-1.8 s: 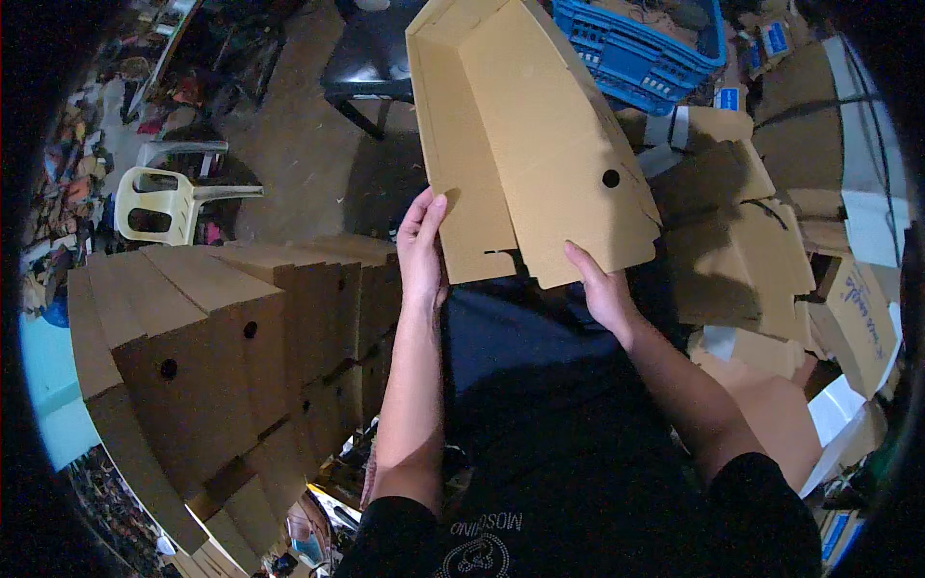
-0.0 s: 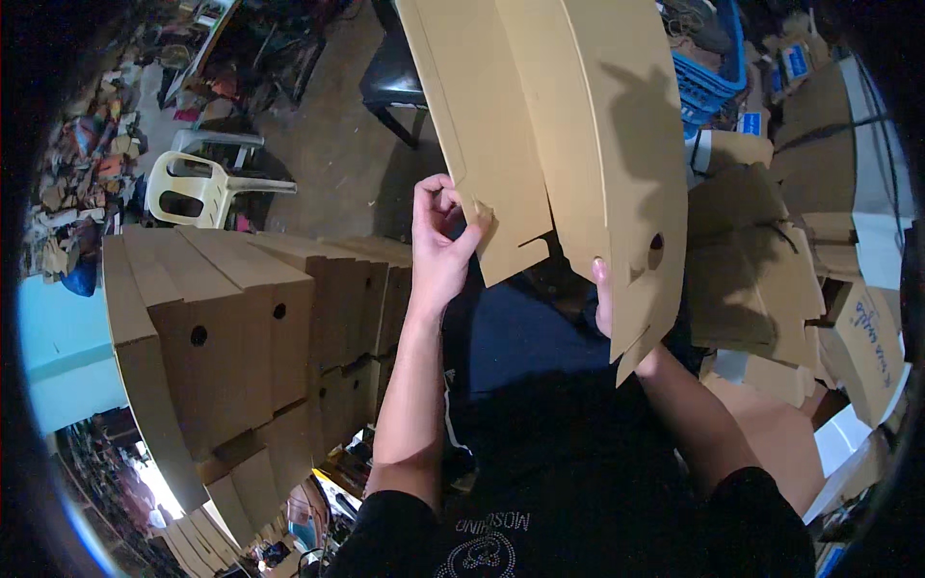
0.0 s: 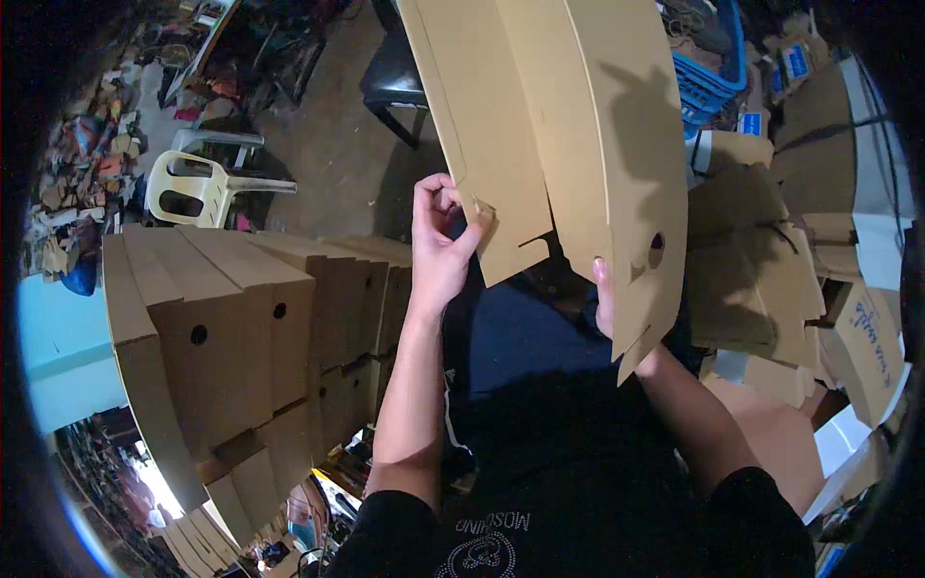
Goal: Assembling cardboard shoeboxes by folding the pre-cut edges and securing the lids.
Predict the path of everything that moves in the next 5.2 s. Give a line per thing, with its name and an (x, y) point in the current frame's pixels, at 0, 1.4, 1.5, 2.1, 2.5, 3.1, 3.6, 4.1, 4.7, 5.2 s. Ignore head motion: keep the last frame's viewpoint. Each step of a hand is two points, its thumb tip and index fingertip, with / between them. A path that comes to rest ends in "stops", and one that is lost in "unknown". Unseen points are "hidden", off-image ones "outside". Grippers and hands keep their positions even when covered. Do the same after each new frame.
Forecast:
brown cardboard shoebox base: (556, 130) (563, 125) (557, 137) (526, 198) (521, 194) (504, 192) (507, 197) (523, 203) (513, 205) (516, 201)
left hand: (486, 215)/(458, 178) (510, 250)/(479, 183) (523, 260)/(497, 186) (532, 278)/(485, 246) (529, 303)/(482, 272) (520, 303)/(477, 276) (481, 250)/(450, 253) (482, 255)/(450, 260) (475, 260)/(446, 271) (510, 276)/(481, 274)
right hand: (591, 263)/(606, 234) (603, 241)/(605, 219) (601, 241)/(601, 218) (566, 385)/(557, 354) (710, 217)/(696, 157) (575, 232)/(590, 205) (563, 271)/(572, 258) (567, 301)/(573, 293) (562, 307)/(566, 299) (539, 297)/(552, 288)

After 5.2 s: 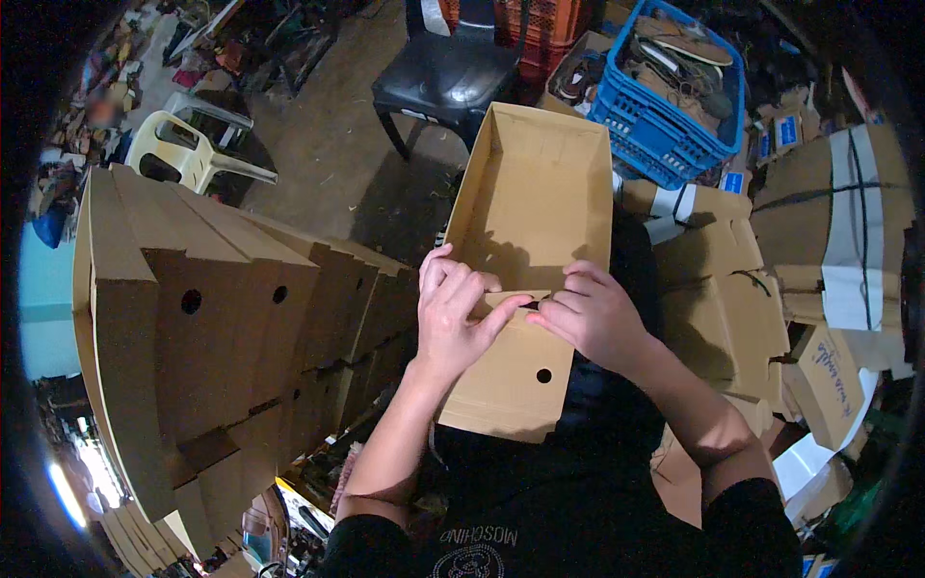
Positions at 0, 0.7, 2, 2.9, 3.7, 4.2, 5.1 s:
brown cardboard shoebox base: (529, 224) (535, 215) (508, 200) (488, 173) (526, 143) (489, 350) (513, 371)
left hand: (514, 295)/(487, 289) (494, 300)/(506, 288) (478, 266)/(465, 260) (489, 294)/(423, 222) (547, 308)/(516, 252) (482, 244)/(502, 238) (542, 235)/(561, 232)
right hand: (537, 318)/(551, 310) (571, 308)/(590, 288) (587, 269)/(606, 230) (573, 281)/(594, 228) (621, 219)/(619, 202) (582, 251)/(572, 230) (600, 254)/(582, 249)

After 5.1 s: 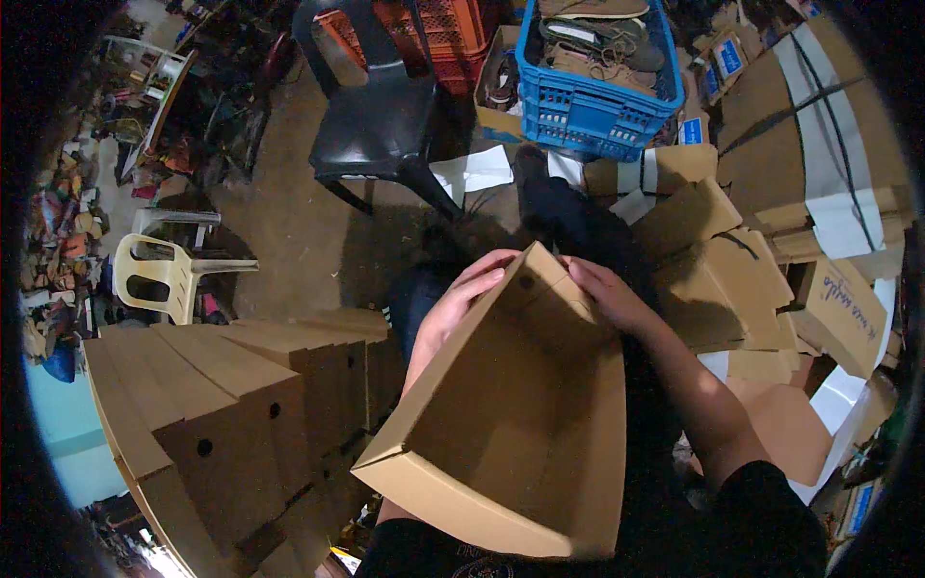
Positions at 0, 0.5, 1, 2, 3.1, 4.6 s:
right hand: (567, 266)/(550, 263) (564, 257)/(552, 253) (561, 267)/(552, 260) (554, 267)/(543, 258) (538, 284)/(538, 282) (532, 287)/(545, 280)

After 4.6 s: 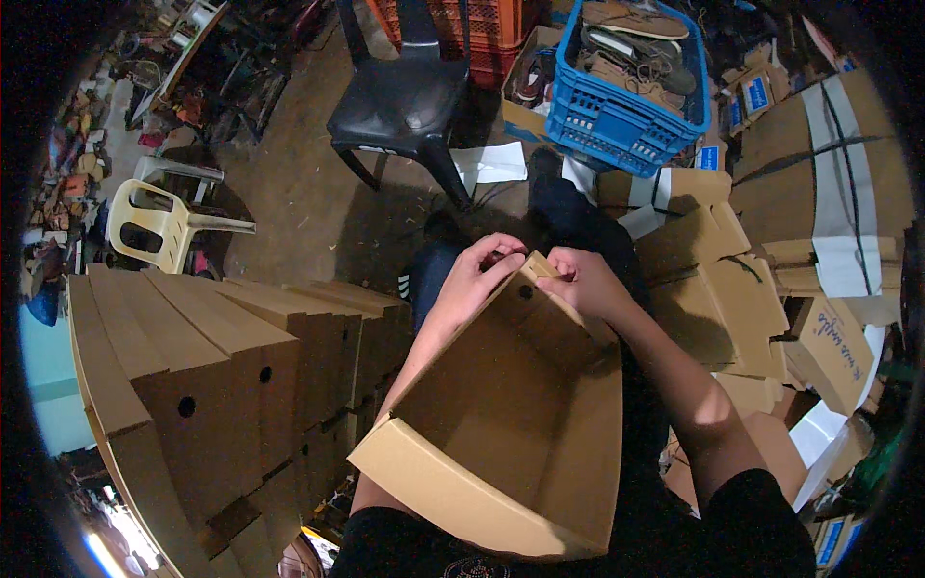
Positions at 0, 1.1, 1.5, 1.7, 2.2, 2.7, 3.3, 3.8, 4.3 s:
left hand: (519, 258)/(518, 254) (519, 261)/(524, 257) (520, 262)/(523, 255) (519, 258)/(517, 250) (524, 258)/(529, 255) (520, 260)/(527, 257) (513, 264)/(534, 265) (517, 269)/(535, 270) (518, 255)/(535, 261)
right hand: (539, 282)/(553, 277) (541, 276)/(548, 271) (540, 278)/(553, 274) (538, 280)/(552, 276) (544, 275)/(555, 273) (544, 277)/(556, 275) (578, 312)/(578, 301) (596, 339)/(595, 319) (601, 328)/(597, 308)

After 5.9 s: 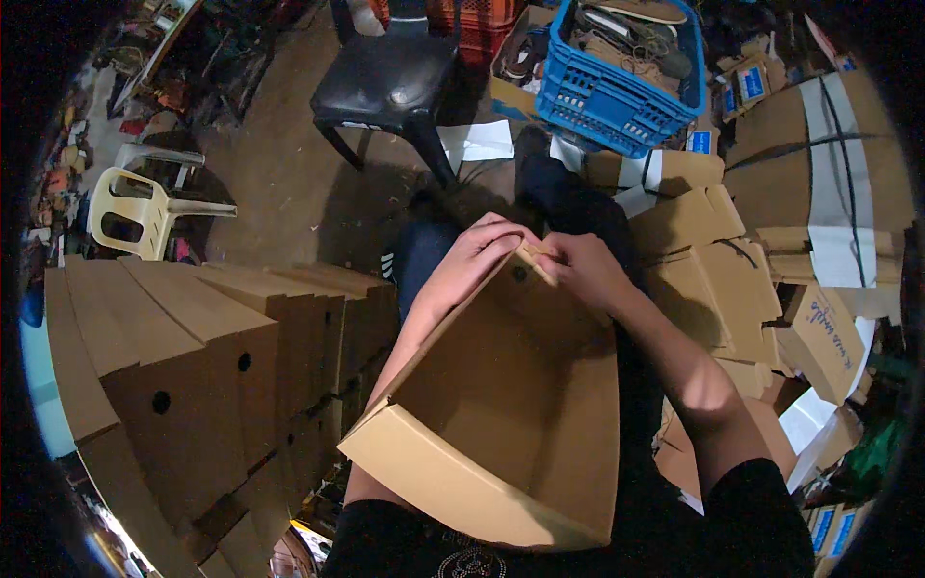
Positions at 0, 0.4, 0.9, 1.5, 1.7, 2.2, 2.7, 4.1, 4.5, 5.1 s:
brown cardboard shoebox base: (502, 397) (500, 397) (497, 396) (494, 397) (497, 393) (491, 395) (491, 395) (535, 311) (525, 299) (542, 275)
left hand: (515, 240)/(527, 241) (513, 241)/(525, 242) (503, 237)/(517, 228) (509, 239)/(525, 237) (512, 237)/(527, 238) (507, 239)/(525, 240) (498, 233)/(516, 228) (404, 297)/(391, 230) (394, 293)/(391, 237) (427, 263)/(414, 221)
right hand: (537, 258)/(546, 256) (535, 261)/(543, 259) (531, 263)/(549, 263) (563, 291)/(565, 281) (584, 304)/(581, 287) (584, 313)/(592, 300) (545, 277)/(549, 274) (656, 255)/(647, 208) (645, 234)/(621, 225) (639, 220)/(622, 202)

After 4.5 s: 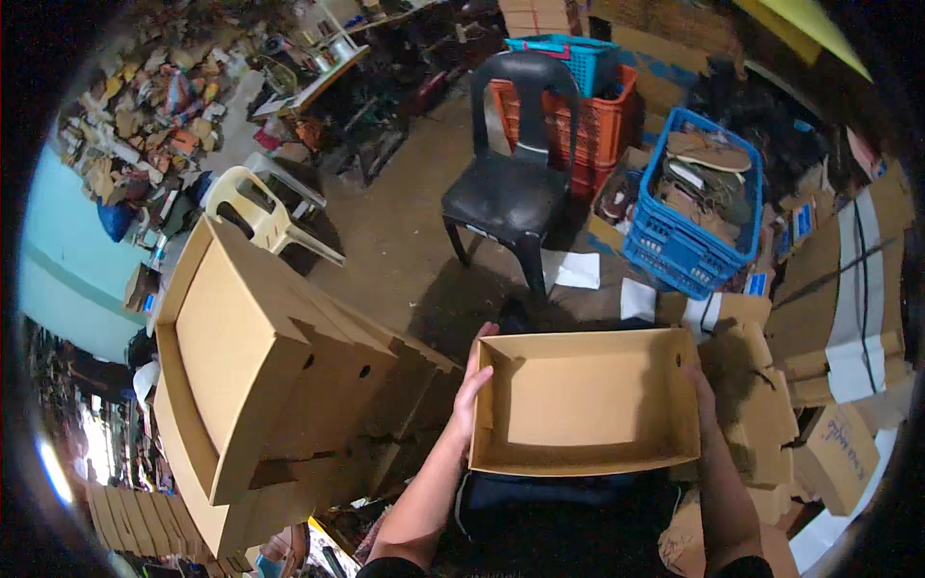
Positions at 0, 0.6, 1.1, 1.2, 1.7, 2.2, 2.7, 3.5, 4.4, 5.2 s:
brown cardboard shoebox base: (582, 402) (600, 389) (640, 371) (623, 349) (604, 338) (594, 385) (511, 388) hidden hidden hidden
brown cardboard shoebox lid: (220, 347) (220, 347) (220, 347) (220, 347) (192, 367) (626, 216) (635, 383) (602, 381) (604, 393) (603, 355)
left hand: (488, 368)/(493, 328) (515, 355)/(511, 322) (506, 358)/(507, 323) (505, 359)/(507, 323) (496, 356)/(502, 321) (491, 345)/(495, 316) (487, 320)/(522, 301) (501, 341)/(499, 307) (486, 470)/(489, 363) (501, 420)/(503, 375)
right hand: (690, 365)/(673, 357) (689, 354)/(678, 339) (459, 421)/(396, 355) (359, 460)/(266, 408) (278, 440)/(243, 415) (784, 267)/(764, 246) (750, 356)/(740, 351) (719, 379)/(717, 360) (721, 393)/(724, 349) (743, 356)/(723, 334)

